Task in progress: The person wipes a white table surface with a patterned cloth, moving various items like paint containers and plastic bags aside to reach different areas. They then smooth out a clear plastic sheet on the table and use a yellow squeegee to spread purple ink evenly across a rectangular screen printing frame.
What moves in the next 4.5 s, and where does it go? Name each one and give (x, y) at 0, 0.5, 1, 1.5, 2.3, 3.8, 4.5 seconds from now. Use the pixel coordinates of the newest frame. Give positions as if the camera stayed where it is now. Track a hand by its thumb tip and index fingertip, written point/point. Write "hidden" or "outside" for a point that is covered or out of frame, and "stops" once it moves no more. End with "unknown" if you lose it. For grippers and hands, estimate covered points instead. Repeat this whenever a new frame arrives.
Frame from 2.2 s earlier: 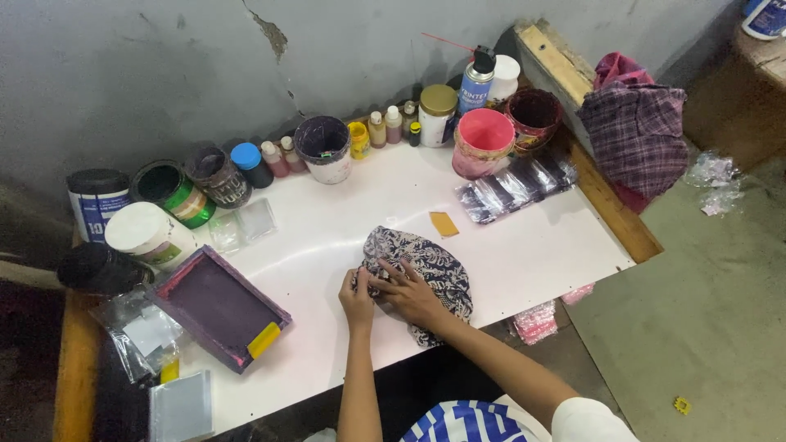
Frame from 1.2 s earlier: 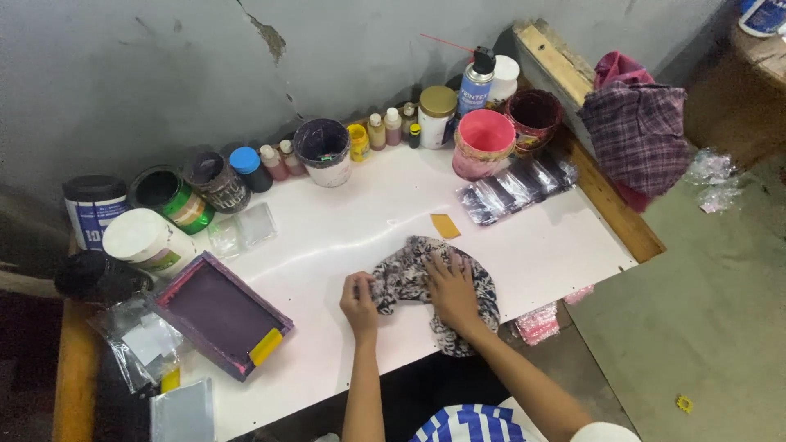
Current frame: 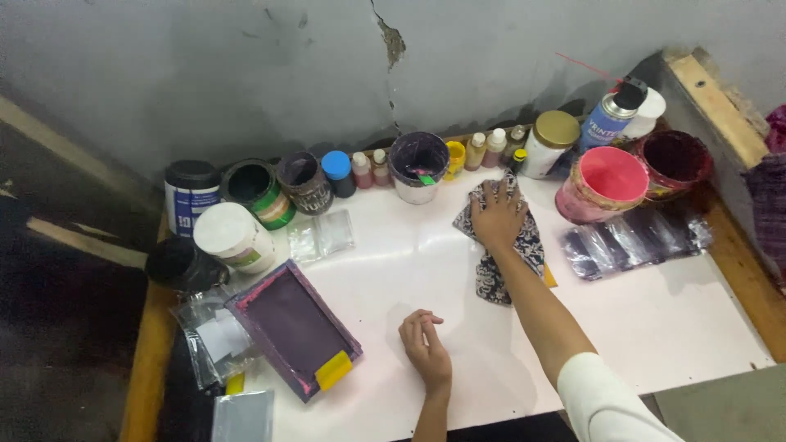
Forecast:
black and white patterned cloth: (504, 241) (542, 332) (527, 277) (632, 366) (550, 393) (461, 312) (470, 299)
left hand: (422, 320)/(441, 323) (420, 317)/(440, 321) (428, 317)/(444, 321) (417, 320)/(433, 334) (416, 322)/(434, 335) (406, 337)/(410, 329) (408, 337)/(412, 331)
right hand: (474, 196)/(487, 180) (498, 293)/(514, 267) (479, 244)/(486, 219) (583, 335)/(586, 316) (496, 393)/(493, 356) (364, 314)/(350, 306) (392, 316)/(378, 307)

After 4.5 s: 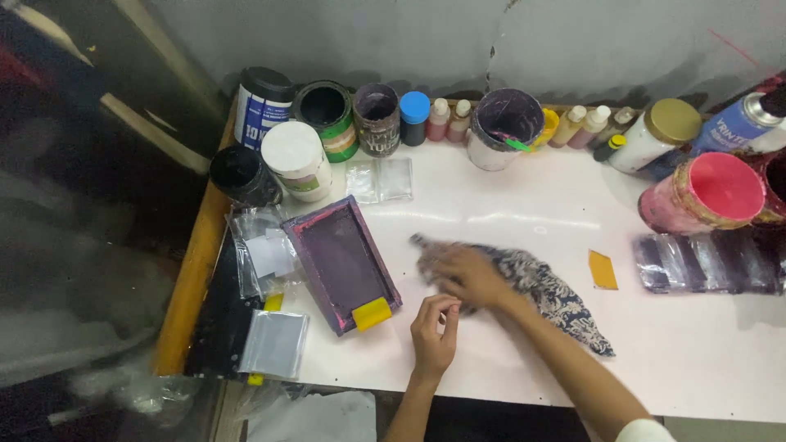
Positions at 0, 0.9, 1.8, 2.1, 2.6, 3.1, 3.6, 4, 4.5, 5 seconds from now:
black and white patterned cloth: (522, 285) (567, 267) (565, 258) (542, 304) (581, 387) (527, 396) (632, 387) (520, 366) (606, 405) (586, 363)
left hand: (454, 307)/(458, 302) (448, 307)/(460, 319) (449, 308)/(457, 318) (452, 306)/(460, 309) (451, 303)/(455, 314) (446, 303)/(445, 324) stops
right hand: (436, 281)/(423, 268) (506, 205)/(499, 193) (562, 199)/(598, 189) (514, 246)/(551, 228) (533, 347)/(548, 314) (450, 351)/(461, 308) (611, 368)/(631, 340) (463, 328)/(485, 291) (574, 380)/(573, 372) (526, 323)/(545, 291)

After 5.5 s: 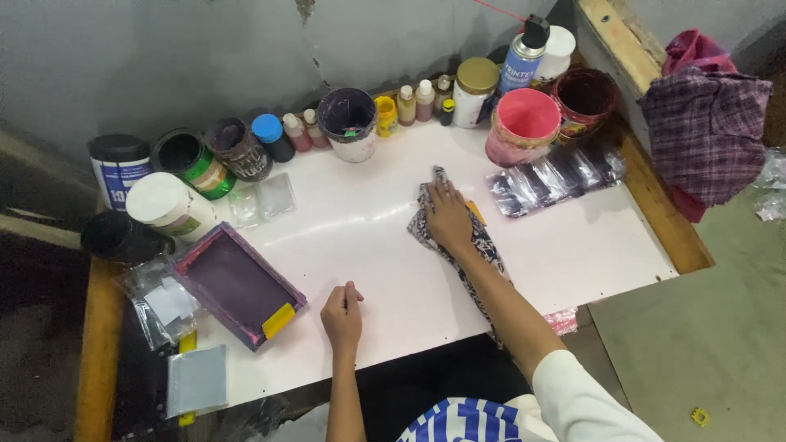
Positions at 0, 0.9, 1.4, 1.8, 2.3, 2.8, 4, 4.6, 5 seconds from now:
black and white patterned cloth: (454, 239) (459, 269) (455, 280) (509, 281) (557, 272) (566, 273) (440, 273) stops
left hand: (348, 284)/(359, 302) (352, 282)/(361, 301) (356, 287)/(362, 300) (355, 287)/(363, 301) (357, 287)/(364, 300) (379, 279)/(380, 279) (419, 289)/(408, 280) (417, 275)/(415, 276) (415, 279)/(412, 276)
right hand: (426, 202)/(427, 185) (433, 234)/(446, 214) (411, 277)/(413, 246) (471, 277)/(473, 250) (528, 283)/(505, 260) (470, 268)/(471, 265) (414, 268)/(412, 262) stops

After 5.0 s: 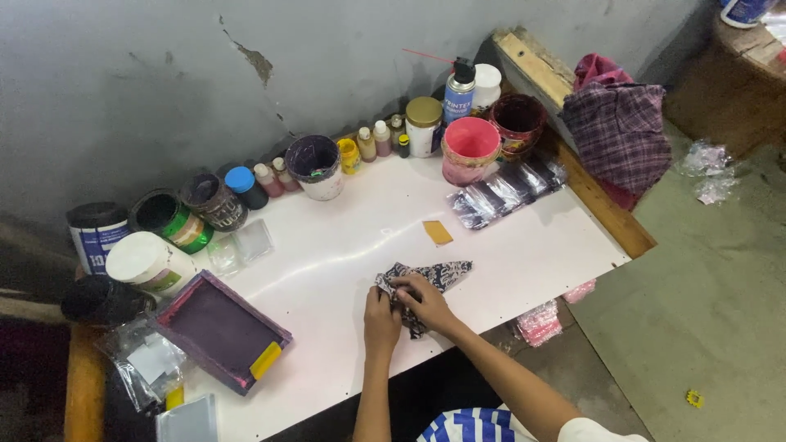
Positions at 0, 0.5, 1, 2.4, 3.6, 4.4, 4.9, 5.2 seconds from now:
black and white patterned cloth: (419, 286) (419, 286) (419, 285) (466, 284) (535, 258) stops
left hand: (396, 300)/(393, 298) (398, 303)/(396, 299) (394, 300)/(395, 301) (356, 294)/(363, 294) (301, 247)/(286, 242) (275, 245)/(265, 235) (280, 241)/(267, 245) (260, 247)/(260, 237)
right hand: (395, 288)/(390, 280) (397, 288)/(390, 280) (396, 290)/(391, 282) (443, 303)/(437, 286) (388, 288)/(388, 271) stops

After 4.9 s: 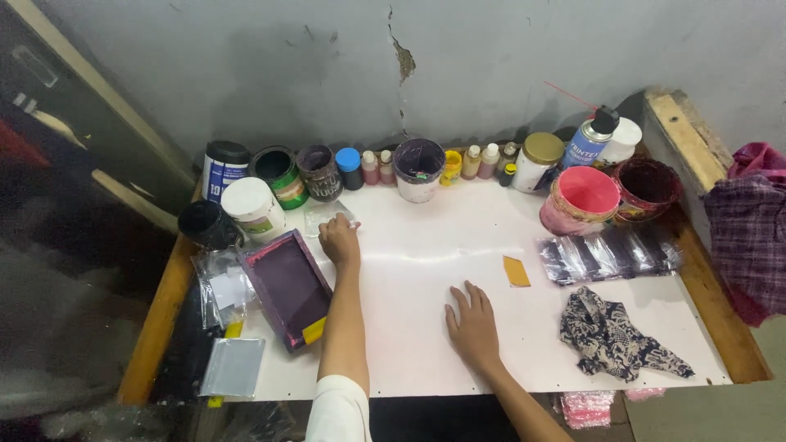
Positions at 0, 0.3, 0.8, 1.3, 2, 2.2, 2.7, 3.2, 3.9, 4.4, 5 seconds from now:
clear plastic sheet strip: hidden hidden hidden hidden hidden hidden (379, 209) (378, 209) (379, 216) (397, 228) (408, 232)
left hand: (357, 225)/(346, 225) (339, 225)/(342, 216) (338, 224)/(337, 228) (331, 213)/(332, 218) (390, 228)/(395, 208) (359, 235)/(358, 217) (375, 233)/(371, 212) (373, 236)/(370, 210) (369, 232)/(356, 220) (366, 228)/(345, 223) (336, 224)/(332, 223)
right hand: (450, 308)/(453, 288) (450, 308)/(453, 288) (449, 308)/(453, 288) (449, 309)/(453, 288) (442, 282)/(443, 268) (405, 255)/(407, 241) (386, 232)/(387, 221) (385, 227)/(388, 218) (402, 234)/(405, 226) (427, 253)/(430, 244) (444, 257)/(449, 248)

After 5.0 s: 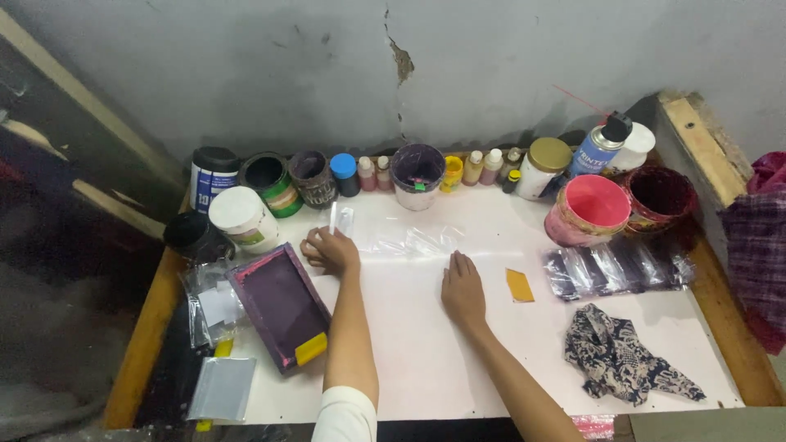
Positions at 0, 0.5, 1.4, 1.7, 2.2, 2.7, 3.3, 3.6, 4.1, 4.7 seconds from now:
stack of small clear plastic bags: (340, 221) (325, 218) (297, 218) (314, 222) (291, 226) stops
clear plastic sheet strip: (409, 242) (410, 232) (416, 236) (420, 237) (419, 237) (420, 238) (426, 250) (436, 258) stops
left hand: (334, 233)/(330, 231) (319, 231)/(311, 231) (313, 228)/(292, 221) (351, 221)/(343, 215) (330, 225)/(312, 221) (343, 227)/(339, 220) (394, 275)/(383, 263) (399, 282)/(391, 268) (400, 286)/(394, 276) (397, 287)/(391, 278)
right hand: (448, 270)/(452, 259) (441, 268)/(454, 249) (443, 268)/(470, 250) (442, 269)/(468, 250) (441, 268)/(466, 251) (442, 269)/(467, 252) (458, 267)/(473, 259) (488, 271)/(491, 261) (488, 275)/(490, 264) (490, 275)/(496, 265)

